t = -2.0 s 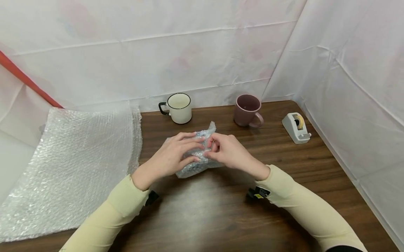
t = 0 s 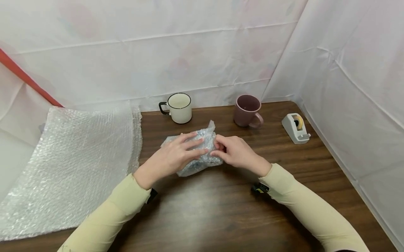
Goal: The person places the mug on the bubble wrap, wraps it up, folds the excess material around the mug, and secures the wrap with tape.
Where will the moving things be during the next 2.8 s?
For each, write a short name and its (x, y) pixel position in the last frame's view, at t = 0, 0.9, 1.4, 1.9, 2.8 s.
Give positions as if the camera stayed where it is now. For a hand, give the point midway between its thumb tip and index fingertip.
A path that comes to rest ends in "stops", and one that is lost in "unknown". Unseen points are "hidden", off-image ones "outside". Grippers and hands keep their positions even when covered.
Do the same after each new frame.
bubble-wrapped bundle: (197, 152) (191, 152) (205, 140) (209, 127) (209, 116)
left hand: (196, 156) (175, 141) (147, 150) (134, 157) (118, 167)
right hand: (209, 153) (196, 154) (211, 142) (212, 127) (210, 116)

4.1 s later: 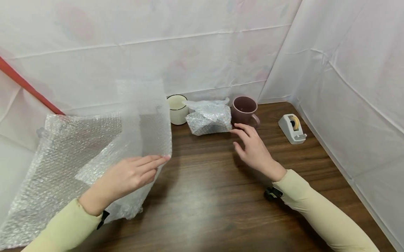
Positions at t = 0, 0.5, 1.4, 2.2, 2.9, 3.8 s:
purple mug: (244, 111) (244, 111) (244, 111) (244, 111) (244, 111) (264, 98)
bubble wrap sheet: (136, 147) (167, 151) (187, 154) (205, 167) stops
left hand: (148, 171) (166, 199) (153, 178) (155, 186) stops
right hand: (228, 137) (227, 127) (241, 174) (263, 176) (255, 121) (269, 110)

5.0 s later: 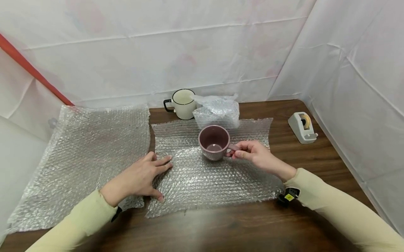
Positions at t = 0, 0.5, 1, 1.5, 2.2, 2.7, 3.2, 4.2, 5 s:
left hand: (163, 183) (163, 178) (150, 141) (152, 129) (175, 135) (193, 138) (197, 143) (202, 153) (202, 153)
right hand: (227, 154) (230, 153) (242, 159) (244, 162) (238, 155) (231, 157) (232, 159) (266, 167) (229, 141)

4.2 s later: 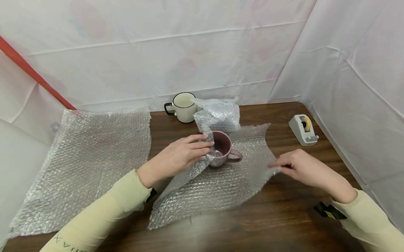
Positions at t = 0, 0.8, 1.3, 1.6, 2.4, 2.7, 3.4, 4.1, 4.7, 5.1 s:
left hand: (202, 155) (202, 156) (205, 153) (203, 154) (202, 159) (200, 160) (203, 146) (216, 161) (211, 153) (208, 150)
right hand: (267, 169) (230, 144) (224, 154) (224, 154) (244, 140) (247, 138) (251, 132) (251, 131) (248, 133) (246, 136)

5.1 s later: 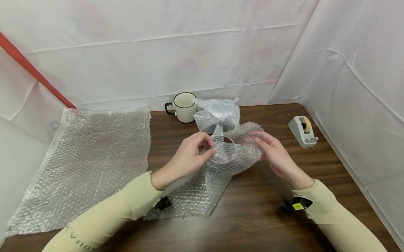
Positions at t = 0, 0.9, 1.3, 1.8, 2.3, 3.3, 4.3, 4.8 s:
bubble wrap sheet: (213, 170) (210, 170) (209, 171) (208, 168) (207, 169) (211, 161) (216, 162) (218, 161)
left hand: (209, 149) (210, 142) (208, 145) (160, 156) (155, 171) (205, 136) (226, 142) (229, 150)
right hand: (246, 136) (223, 156) (221, 162) (232, 158) (230, 157) (214, 164) (224, 146) (262, 129)

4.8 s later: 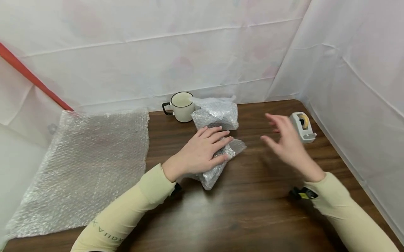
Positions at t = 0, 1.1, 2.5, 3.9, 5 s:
piece of clear tape: hidden (309, 134) (311, 151) (225, 155) (228, 156)
right hand: (260, 127) (306, 131) (308, 155) (222, 161) (223, 163)

